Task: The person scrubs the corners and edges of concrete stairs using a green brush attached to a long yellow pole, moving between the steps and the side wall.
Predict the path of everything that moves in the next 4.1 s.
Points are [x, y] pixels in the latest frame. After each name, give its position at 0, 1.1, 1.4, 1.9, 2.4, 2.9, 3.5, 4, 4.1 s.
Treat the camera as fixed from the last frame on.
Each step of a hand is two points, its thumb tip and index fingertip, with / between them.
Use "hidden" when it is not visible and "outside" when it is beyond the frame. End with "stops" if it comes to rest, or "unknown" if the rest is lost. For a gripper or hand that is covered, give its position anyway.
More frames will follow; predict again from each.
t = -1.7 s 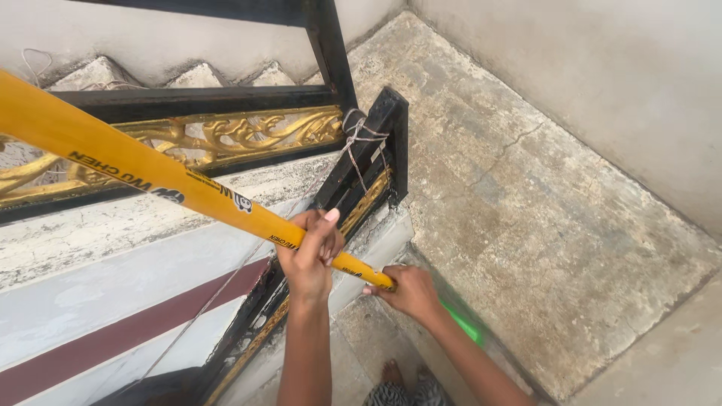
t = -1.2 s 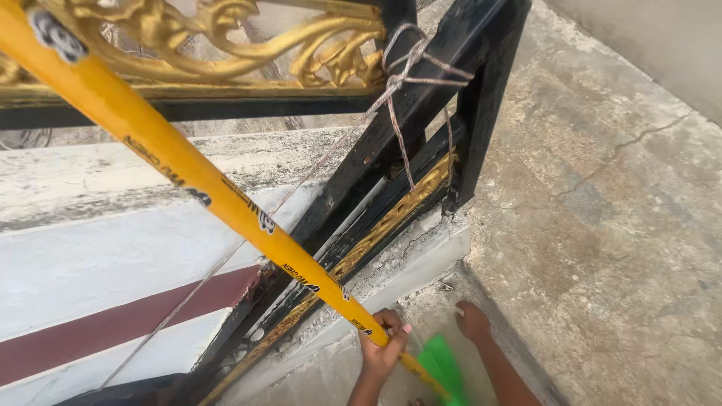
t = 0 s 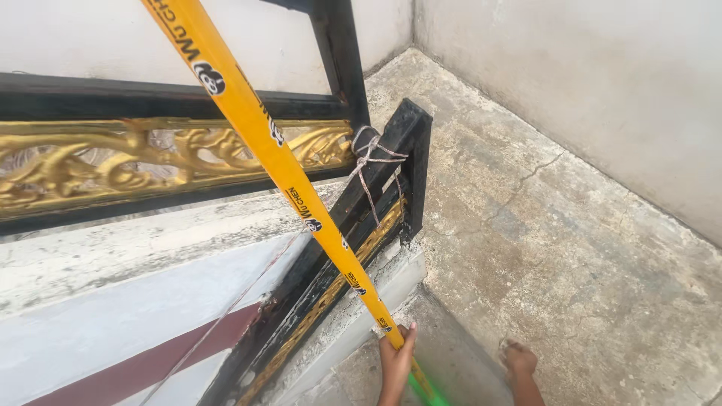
green brush with long yellow pole: [333, 242] [132, 302] [302, 271] [337, 294] [294, 292] [299, 307] [307, 364] [264, 378] [259, 381]
left hand: [414, 329]/[409, 348] [224, 371]/outside [325, 335]/[318, 358] [389, 376]/[395, 392] [301, 354]/[307, 366] [308, 386]/[309, 404] [334, 398]/outside outside outside
right hand: [507, 342]/[508, 336] [235, 238]/[245, 227] [343, 397]/[325, 358] [417, 349]/[418, 330] [399, 337]/[401, 322] [386, 360]/[388, 346] [393, 370]/[392, 360] [369, 379]/[370, 373] [375, 372]/[372, 365]

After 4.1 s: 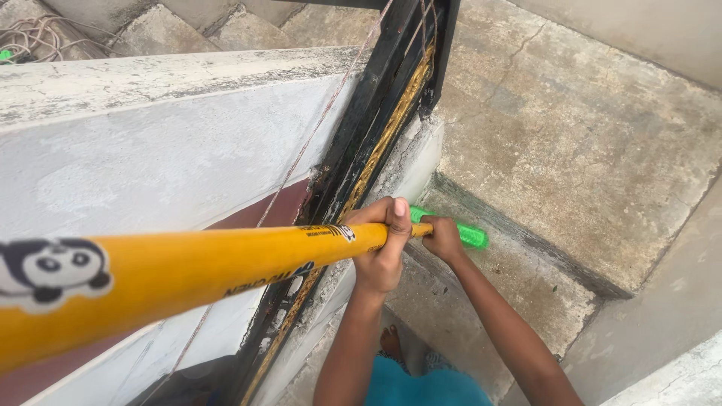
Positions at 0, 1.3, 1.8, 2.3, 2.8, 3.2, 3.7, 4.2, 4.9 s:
green brush with long yellow pole: [333, 241] [347, 281] [395, 275] [527, 136] outside [702, 102] [650, 149] [682, 188] outside
left hand: [399, 203]/[395, 238] [413, 245]/[396, 279] [487, 257]/[460, 292] [593, 161]/[575, 192] outside outside/[714, 128] [718, 193]/[685, 169] outside outside
right hand: [427, 234]/[423, 229] [451, 240]/[446, 234] [467, 262]/[465, 248] [496, 233]/[500, 230] [567, 203]/[584, 208] [559, 215]/[567, 215] [551, 249]/[556, 249] [572, 271]/[573, 268] [610, 290]/[632, 261]

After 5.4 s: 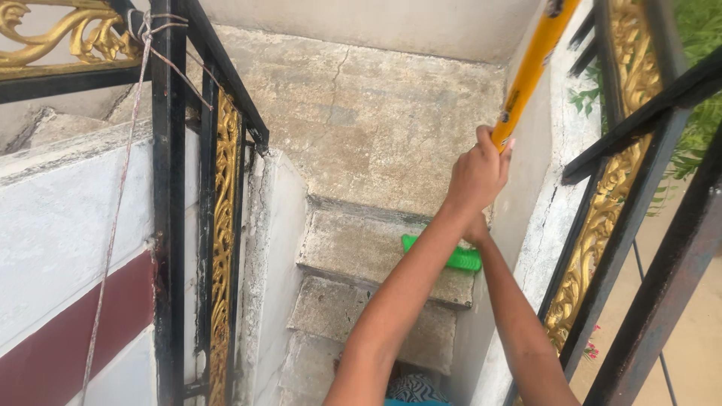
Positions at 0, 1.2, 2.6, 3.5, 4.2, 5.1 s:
green brush with long yellow pole: [504, 130] [377, 177] [282, 237] [214, 295] [234, 280] [256, 287]
left hand: [512, 145]/[493, 138] [385, 191]/[369, 191] [263, 278]/[268, 264] [219, 348]/[220, 340] [211, 332]/[204, 316] [234, 352]/[228, 336]
right hand: [442, 220]/[452, 203] [385, 270]/[388, 266] [314, 280]/[314, 276] [291, 315]/[295, 309] [285, 315]/[293, 311] [282, 320]/[285, 305]

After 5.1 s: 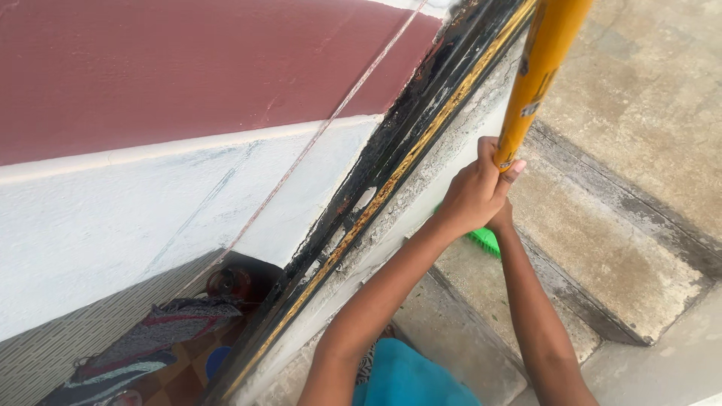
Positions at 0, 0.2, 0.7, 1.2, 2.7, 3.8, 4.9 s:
green brush with long yellow pole: [511, 138] [466, 158] [405, 192] [312, 262] [522, 241] [503, 220] [583, 184]
left hand: [526, 165]/[507, 150] [483, 178]/[464, 172] [453, 229]/[443, 223] [376, 272]/[372, 270] [625, 331]/[603, 315] [557, 283]/[522, 265] [638, 234]/[609, 216]
right hand: [469, 206]/[474, 195] [439, 226]/[446, 218] [434, 249]/[437, 245] [407, 269]/[403, 262] [527, 312]/[528, 304] [477, 262]/[484, 254] [523, 245]/[528, 230]

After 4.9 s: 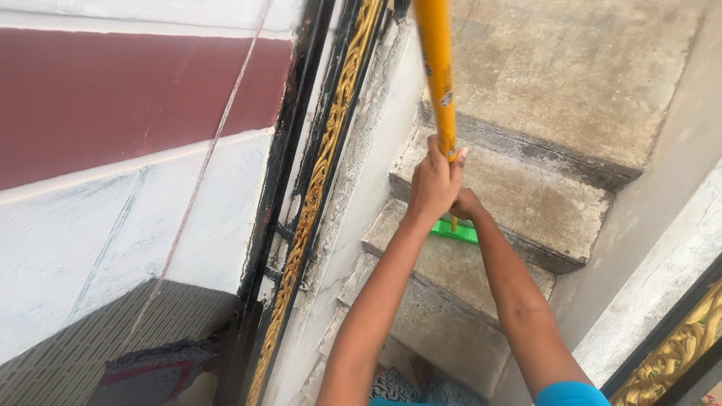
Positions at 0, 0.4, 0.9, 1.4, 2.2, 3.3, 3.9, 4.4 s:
green brush with long yellow pole: [447, 133] [531, 159] [580, 166] [656, 163] [699, 228] [643, 177] [592, 199] [414, 181]
left hand: [464, 150]/[446, 145] [547, 178]/[529, 166] [597, 181]/[574, 160] [660, 180]/[647, 155] [683, 240]/[675, 208] [644, 191]/[630, 167] [592, 215]/[578, 184] [419, 188]/[396, 164]
right hand: [438, 203]/[440, 190] [506, 225]/[508, 212] [514, 273]/[516, 256] [562, 221]/[560, 204] [551, 241]/[564, 250] [538, 228]/[550, 213] [507, 251]/[521, 231] [412, 257]/[425, 271]

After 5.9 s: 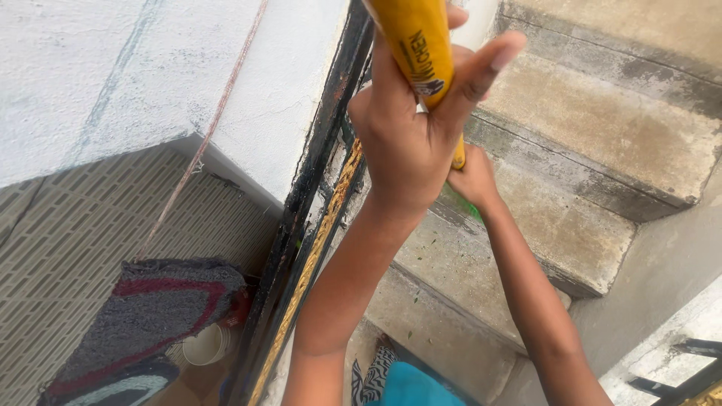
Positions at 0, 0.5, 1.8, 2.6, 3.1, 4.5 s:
green brush with long yellow pole: [440, 96] [297, 314] [270, 325] [276, 263] [392, 131] [354, 151]
left hand: [488, 87]/[451, 44] [271, 324]/[253, 329] [318, 308]/[306, 302] [324, 270]/[319, 258] [398, 166]/[386, 150] [383, 189]/[376, 179]
right hand: [436, 168]/[442, 160] [365, 258]/[379, 261] [368, 270]/[366, 265] [378, 259]/[380, 253] [403, 191]/[411, 187] [405, 203]/[407, 197]

